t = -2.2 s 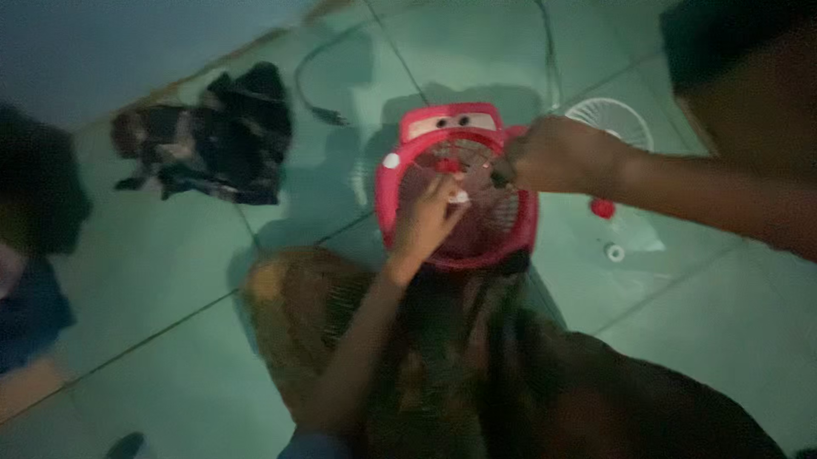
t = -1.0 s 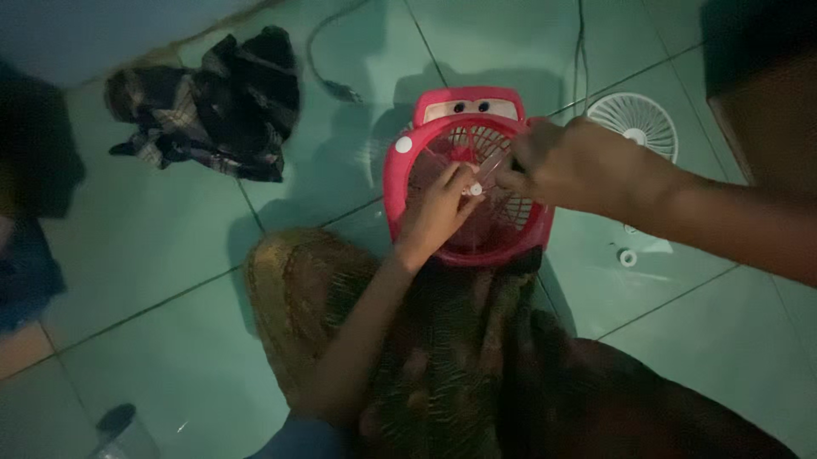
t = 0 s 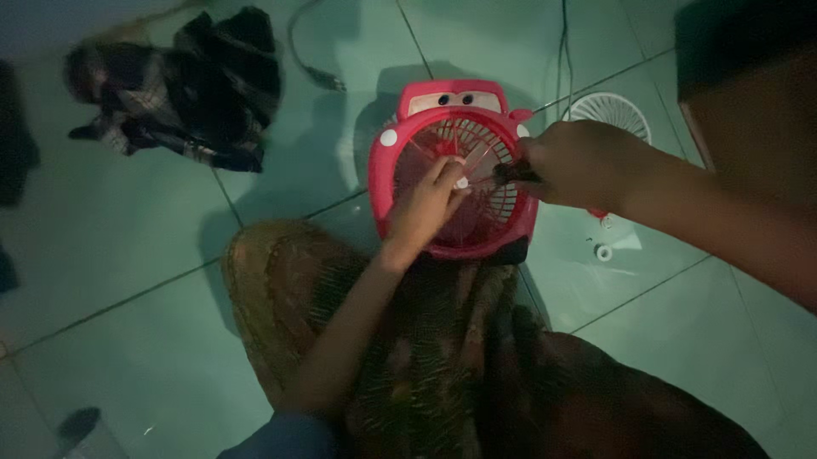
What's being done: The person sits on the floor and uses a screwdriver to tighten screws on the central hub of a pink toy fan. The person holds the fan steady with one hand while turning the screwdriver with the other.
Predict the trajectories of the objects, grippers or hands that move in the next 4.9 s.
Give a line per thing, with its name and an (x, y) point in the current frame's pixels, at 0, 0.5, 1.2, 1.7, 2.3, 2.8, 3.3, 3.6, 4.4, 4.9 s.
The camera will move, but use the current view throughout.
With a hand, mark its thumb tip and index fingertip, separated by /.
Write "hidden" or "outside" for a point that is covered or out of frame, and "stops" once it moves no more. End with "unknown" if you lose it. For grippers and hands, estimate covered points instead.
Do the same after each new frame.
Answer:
black and orange screwdriver: (511, 172) (512, 171) (506, 166) (499, 172) (516, 167) (501, 161) (505, 174) (518, 159) (546, 172) (526, 169)
left hand: (467, 191)/(463, 164) (468, 193)/(463, 168) (468, 190)/(458, 161) (464, 191)/(463, 163) (467, 192)/(461, 167) (473, 195)/(466, 169) (470, 194)/(463, 169) (469, 191)/(462, 166) (379, 270)/(378, 259) (379, 273)/(377, 263)
right hand: (522, 189)/(533, 172) (508, 173)/(553, 183) (535, 166)/(526, 151) (529, 181)/(522, 156) (512, 176)/(548, 173) (533, 169)/(527, 105) (525, 191)/(530, 157) (518, 166)/(565, 168) (553, 185)/(585, 188) (534, 185)/(559, 195)

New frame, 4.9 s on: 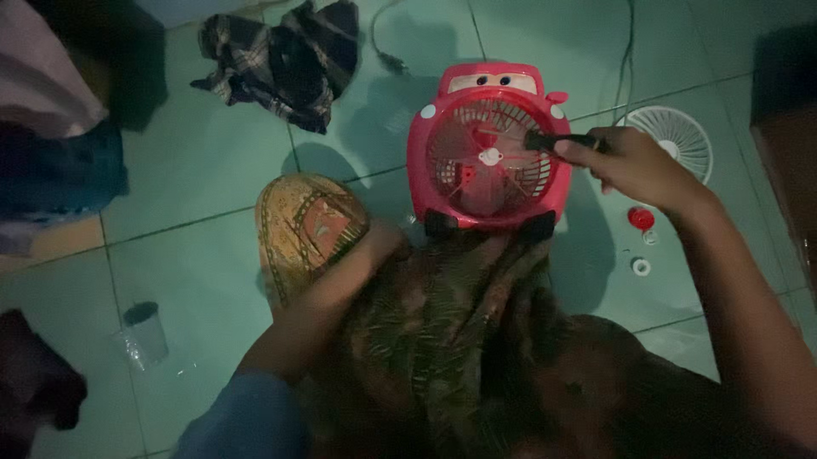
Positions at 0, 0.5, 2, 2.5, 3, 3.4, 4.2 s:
black and orange screwdriver: (557, 142) (564, 153) (580, 143) (534, 114) (533, 113) (542, 122) (554, 134)
left hand: (408, 246)/(408, 238) (393, 203)/(389, 193) (498, 181)/(498, 137) (499, 168)/(501, 143) (498, 161)/(501, 139) stops
right hand: (561, 153)/(588, 174) (552, 163)/(582, 154) (561, 145)/(572, 132) (547, 120)/(526, 103) (522, 124)/(552, 98) (539, 122)/(536, 112) (546, 113)/(572, 110)

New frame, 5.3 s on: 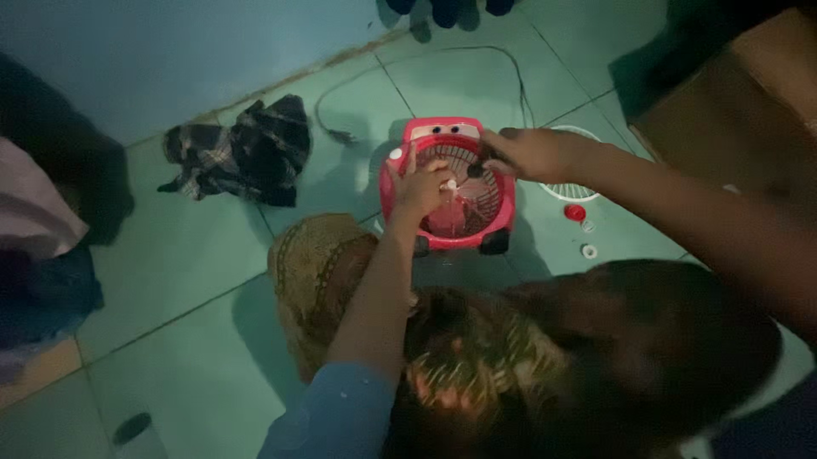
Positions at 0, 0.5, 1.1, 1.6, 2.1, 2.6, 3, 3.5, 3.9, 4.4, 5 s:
black and orange screwdriver: (483, 161) (487, 145) (489, 142) (469, 131) (463, 128) (485, 142) (481, 157) (487, 167) (475, 148) (488, 152) (497, 167)
pink car-shaped toy fan: (447, 186) (446, 175) (449, 171) (451, 167) (452, 161) (447, 164) (441, 171) (440, 165) stops
left hand: (448, 194)/(452, 181) (450, 191)/(450, 173) (448, 189)/(446, 168) (450, 190)/(446, 174) (450, 186)/(441, 174) (450, 195)/(446, 182) (447, 198)/(442, 180) (456, 187)/(456, 173) (456, 179)/(454, 169) (461, 180)/(460, 169) (465, 187)/(463, 179)
right hand: (491, 167)/(487, 146) (491, 137)/(508, 123) (477, 127)/(475, 125) (465, 141)/(474, 119) (441, 121)/(452, 108) (477, 142)/(505, 127) (462, 142)/(492, 139) (490, 153)/(495, 145) (586, 197)/(615, 205) (570, 245)/(586, 228) (489, 156)/(493, 146)

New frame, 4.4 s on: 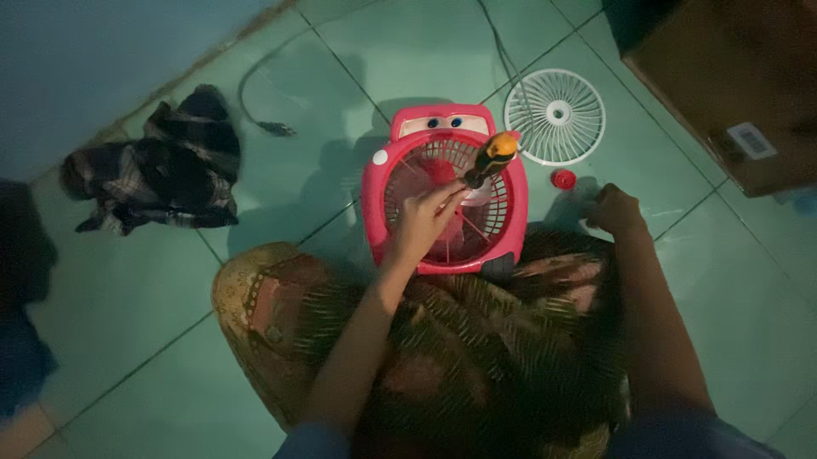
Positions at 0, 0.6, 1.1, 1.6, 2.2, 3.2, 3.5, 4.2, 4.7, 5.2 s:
black and orange screwdriver: (490, 159) (504, 179) (497, 168) (486, 178) (480, 179) (475, 166) (474, 179) (472, 179) (471, 190) (478, 179)
pink car-shaped toy fan: (444, 191) (444, 191) (442, 194) (440, 193) (442, 193) (435, 198) stops
left hand: (463, 197)/(460, 182) (467, 199)/(464, 188) (450, 213)/(423, 174) (451, 216)/(429, 178) (435, 214)/(431, 186) (431, 225)/(419, 207) (438, 221)/(421, 207) (436, 220)/(432, 200) stops
right hand: (582, 220)/(597, 199) (496, 178)/(499, 161) (511, 154)/(513, 139) (502, 164)/(492, 152) (461, 165)/(491, 155) (466, 166)/(476, 147) (453, 155)/(467, 160) (482, 171)/(464, 159) (457, 194)/(482, 174) (459, 155)/(472, 155)

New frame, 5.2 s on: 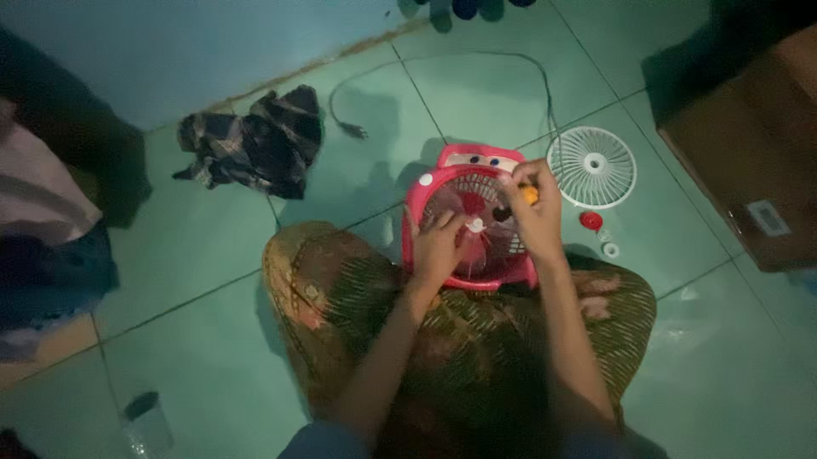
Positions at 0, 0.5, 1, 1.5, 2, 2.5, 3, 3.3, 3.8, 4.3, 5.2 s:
left hand: (469, 234)/(470, 219) (464, 228)/(461, 213) (466, 234)/(464, 217) (466, 230)/(464, 217) (465, 232)/(464, 223) (472, 234)/(471, 203) (468, 231)/(469, 210) (465, 236)/(465, 215) (467, 238)/(466, 225) (467, 236)/(463, 202) (473, 215)/(468, 194)
right hand: (505, 179)/(516, 181) (520, 187)/(502, 195) (493, 185)/(508, 194) (531, 200)/(520, 169) (501, 208)/(526, 186) (521, 180)/(520, 171) (554, 185)/(529, 190) (540, 181)/(541, 180) (522, 173)/(516, 179) (521, 199)/(519, 188) (527, 182)/(510, 180)

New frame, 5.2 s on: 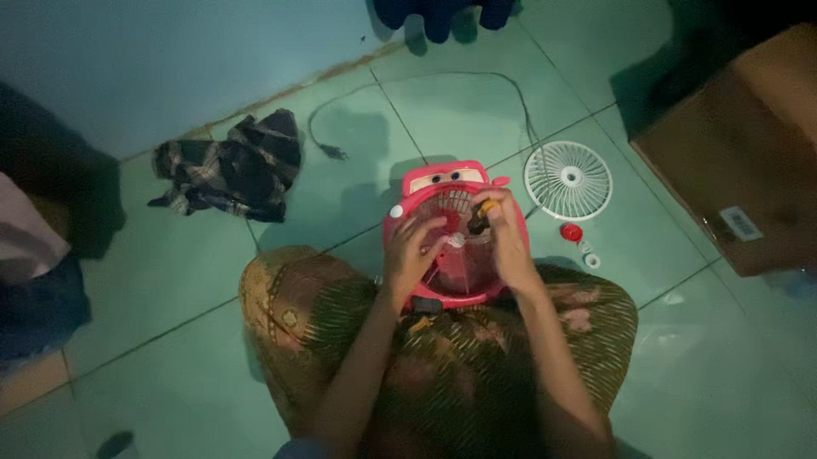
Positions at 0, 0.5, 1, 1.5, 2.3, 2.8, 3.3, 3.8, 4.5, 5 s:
black and orange screwdriver: (483, 214) (497, 222) (477, 223) (488, 228) (468, 229) (497, 220) (483, 229) (497, 221) (513, 224) (481, 234)
left hand: (448, 238)/(442, 217) (438, 239)/(409, 208) (448, 244)/(409, 200) (446, 243)/(408, 209) (446, 241)/(409, 198) stops
right hand: (494, 206)/(479, 204) (478, 201)/(494, 205) (491, 212)/(463, 200) (468, 219)/(496, 211) (476, 223)/(459, 216) (470, 215)/(503, 202) (499, 224)/(478, 210) (481, 209)/(509, 196) (492, 208)/(526, 194) (469, 241)/(485, 223)

